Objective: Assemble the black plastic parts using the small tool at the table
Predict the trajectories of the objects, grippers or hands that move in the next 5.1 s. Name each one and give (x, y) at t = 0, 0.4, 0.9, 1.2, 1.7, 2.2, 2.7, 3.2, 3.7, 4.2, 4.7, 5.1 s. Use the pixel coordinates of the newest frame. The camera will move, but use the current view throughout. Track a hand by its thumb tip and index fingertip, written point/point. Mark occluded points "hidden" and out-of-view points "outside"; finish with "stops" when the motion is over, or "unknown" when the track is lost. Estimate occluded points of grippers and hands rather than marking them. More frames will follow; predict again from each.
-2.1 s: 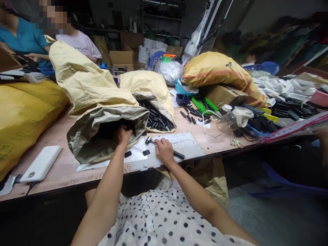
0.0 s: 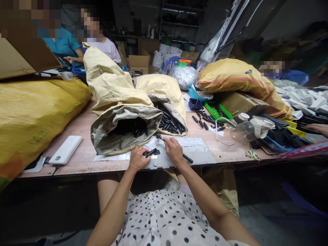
small hammer with black handle: (174, 148) (174, 146) (173, 146) (173, 146) (173, 146) (172, 146) (172, 145) (172, 145) (172, 145) (172, 148) (166, 161) (163, 162)
black plastic handle part: (151, 152) (151, 154) (150, 179) hidden hidden hidden hidden hidden hidden hidden hidden hidden
black plastic handle part: hidden hidden hidden hidden hidden (137, 135) (145, 149) (147, 151) stops
left hand: (148, 155)/(149, 153) (149, 155)/(149, 154) (151, 181)/(153, 179) (145, 182)/(147, 176) (141, 139)/(140, 139) (136, 139)/(136, 137) (143, 152)/(145, 150) (144, 155)/(146, 150) (146, 155)/(147, 150) stops
right hand: (165, 142)/(161, 138) (165, 141)/(162, 138) (164, 141)/(162, 138) (164, 141)/(162, 138) (164, 141)/(162, 138) (164, 141)/(162, 139) (164, 141)/(162, 138) (164, 141)/(162, 138) (164, 141)/(162, 138) (164, 142)/(160, 138) (159, 155)/(152, 148) (156, 156)/(149, 150)

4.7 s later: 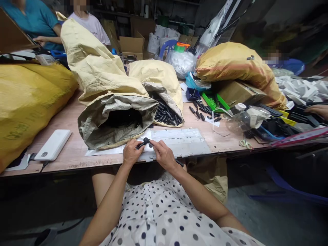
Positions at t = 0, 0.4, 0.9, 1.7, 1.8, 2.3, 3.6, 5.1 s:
small hammer with black handle: (162, 152) (159, 153) (170, 140) (168, 139) (169, 139) (169, 139) (169, 140) (168, 137)
black plastic handle part: (142, 144) (141, 144) (143, 144) (146, 168) (146, 172) hidden hidden hidden
left hand: (143, 145)/(143, 143) (142, 146)/(142, 144) (143, 146)/(143, 144) (141, 169)/(145, 167) (139, 173)/(144, 171) (143, 156)/(145, 154) (141, 144)/(142, 142) (143, 145)/(144, 144)
right hand: (154, 147)/(148, 140) (151, 149)/(145, 142) (162, 135)/(157, 130) (161, 134)/(158, 131) (161, 134)/(158, 131) (161, 135)/(158, 131) (161, 134)/(158, 130) (160, 132)/(157, 128)

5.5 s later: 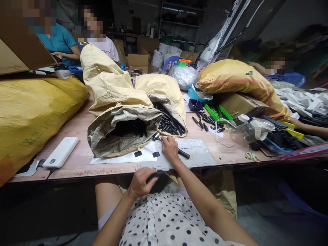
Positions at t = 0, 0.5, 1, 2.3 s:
black plastic handle part: hidden hidden (141, 136) (142, 150)
left hand: (154, 176)/(156, 172) (145, 183)/(148, 177) (144, 137)/(145, 137) (142, 152)/(142, 150)

